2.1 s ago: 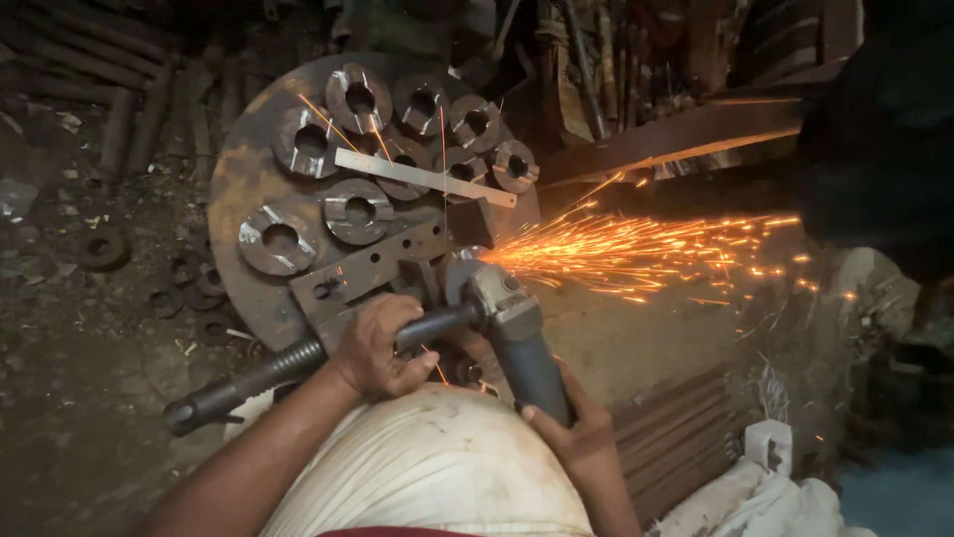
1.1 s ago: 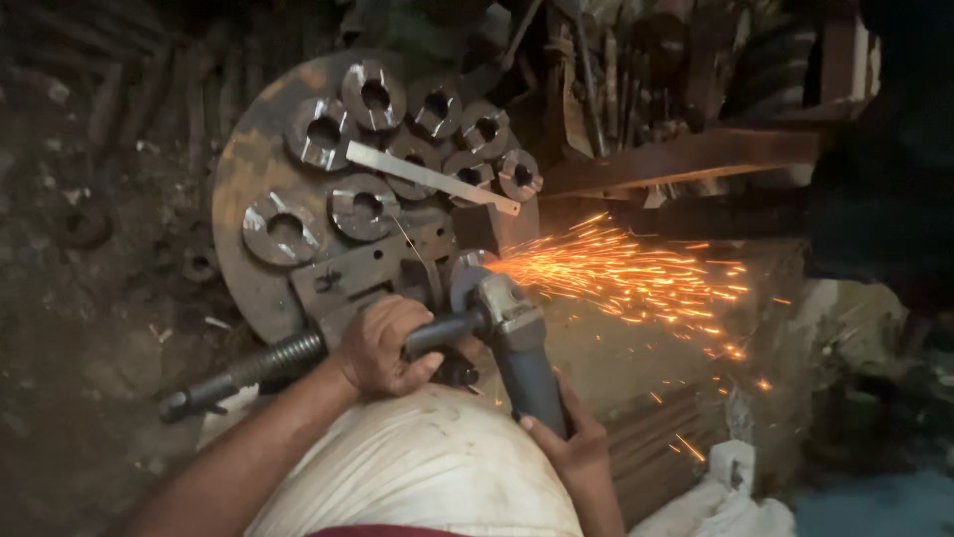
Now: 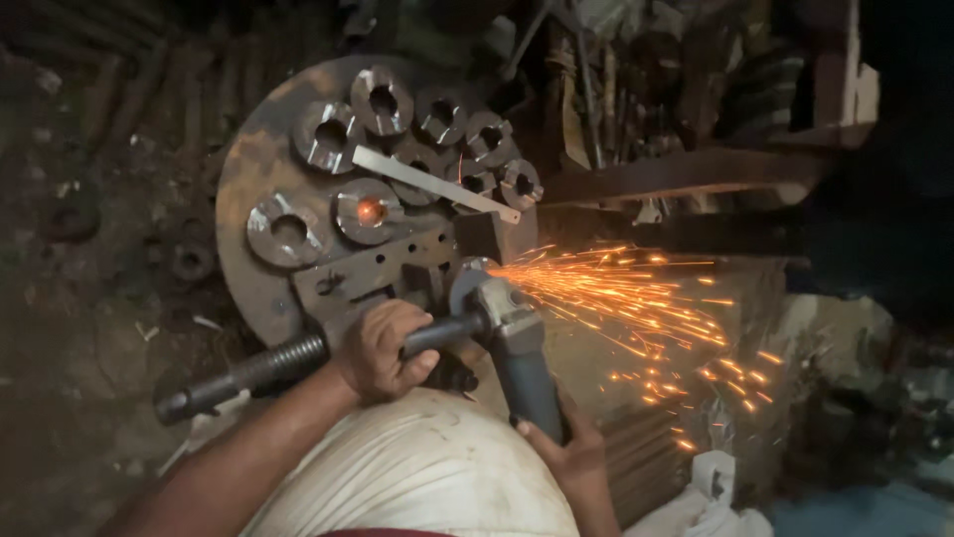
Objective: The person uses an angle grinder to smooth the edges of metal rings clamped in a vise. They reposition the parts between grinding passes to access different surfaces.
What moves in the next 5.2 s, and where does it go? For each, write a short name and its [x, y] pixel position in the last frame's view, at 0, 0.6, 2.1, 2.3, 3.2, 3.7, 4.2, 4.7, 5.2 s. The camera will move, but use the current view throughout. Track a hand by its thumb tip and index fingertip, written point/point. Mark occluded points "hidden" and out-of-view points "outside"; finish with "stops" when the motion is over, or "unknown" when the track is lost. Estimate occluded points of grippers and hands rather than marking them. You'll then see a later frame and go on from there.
left hand: [430, 349]/[421, 315] [419, 333]/[411, 301] [446, 332]/[426, 292] [443, 330]/[422, 291] [444, 334]/[428, 294] [438, 323]/[420, 281] [436, 327]/[424, 281] [432, 319]/[419, 269] [430, 323]/[422, 271]
right hand: [518, 415]/[550, 369] [514, 414]/[545, 368] [508, 430]/[555, 391] [504, 427]/[552, 386] [505, 428]/[556, 386] [506, 427]/[556, 385] [507, 423]/[556, 379] [510, 418]/[562, 374] [506, 415]/[558, 370]

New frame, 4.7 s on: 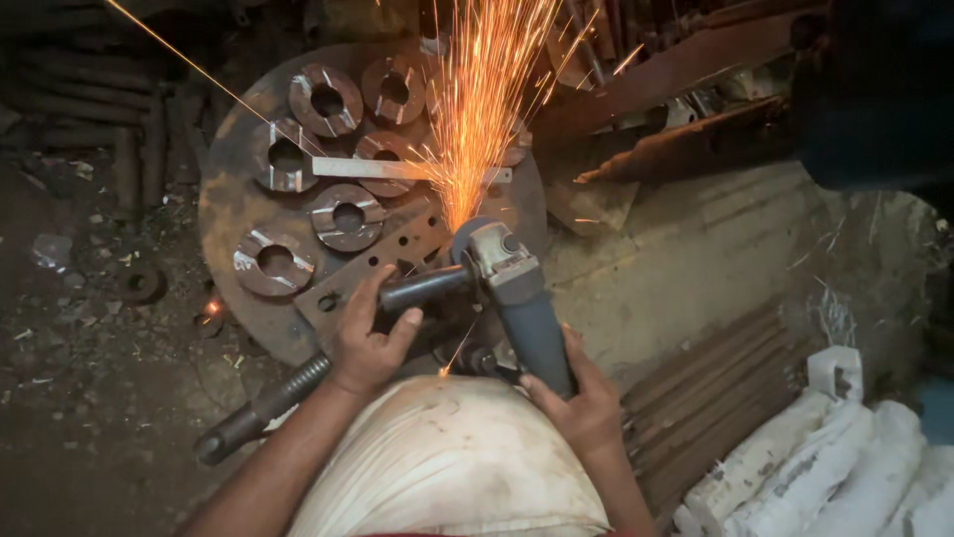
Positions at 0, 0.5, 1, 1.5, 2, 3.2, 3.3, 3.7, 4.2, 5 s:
left hand: [420, 315]/[392, 270] [420, 319]/[395, 272] [416, 316]/[382, 263] [421, 319]/[389, 263] [419, 316]/[381, 254] [416, 322]/[384, 257] [413, 319]/[380, 257] [411, 313]/[382, 263] [414, 319]/[397, 281] [417, 311]/[395, 278]

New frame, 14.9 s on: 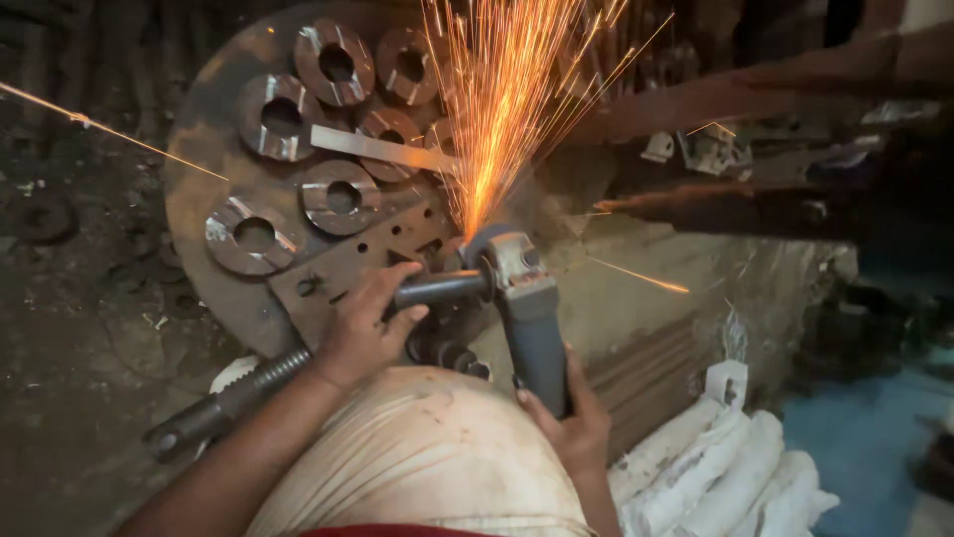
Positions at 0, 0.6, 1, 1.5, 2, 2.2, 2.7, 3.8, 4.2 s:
left hand: [427, 313]/[417, 270] [428, 317]/[420, 281] [438, 341]/[423, 296] [435, 352]/[415, 299] [436, 347]/[417, 301] [435, 340]/[413, 294] [436, 343]/[418, 297] [435, 349]/[414, 310] [432, 344]/[410, 306]
right hand: [525, 400]/[571, 354] [527, 403]/[574, 355] [532, 408]/[571, 358] [541, 407]/[568, 352] stops

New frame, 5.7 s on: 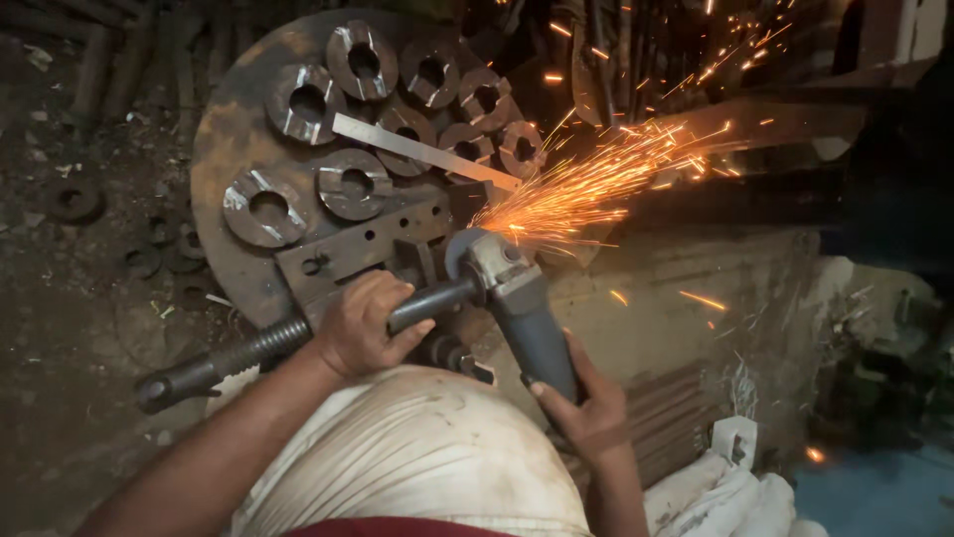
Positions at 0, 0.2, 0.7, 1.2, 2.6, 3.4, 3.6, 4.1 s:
grey angle grinder with black side handle: [519, 298] [527, 310] [520, 297] [523, 314] [528, 305] [530, 295] [528, 292] [535, 308]
left hand: [434, 330]/[413, 291] [434, 339]/[416, 302] [432, 332]/[410, 295] [436, 343]/[421, 306] [442, 323]/[418, 277] [438, 317]/[414, 274] [439, 311]/[413, 269] [443, 324]/[418, 285]

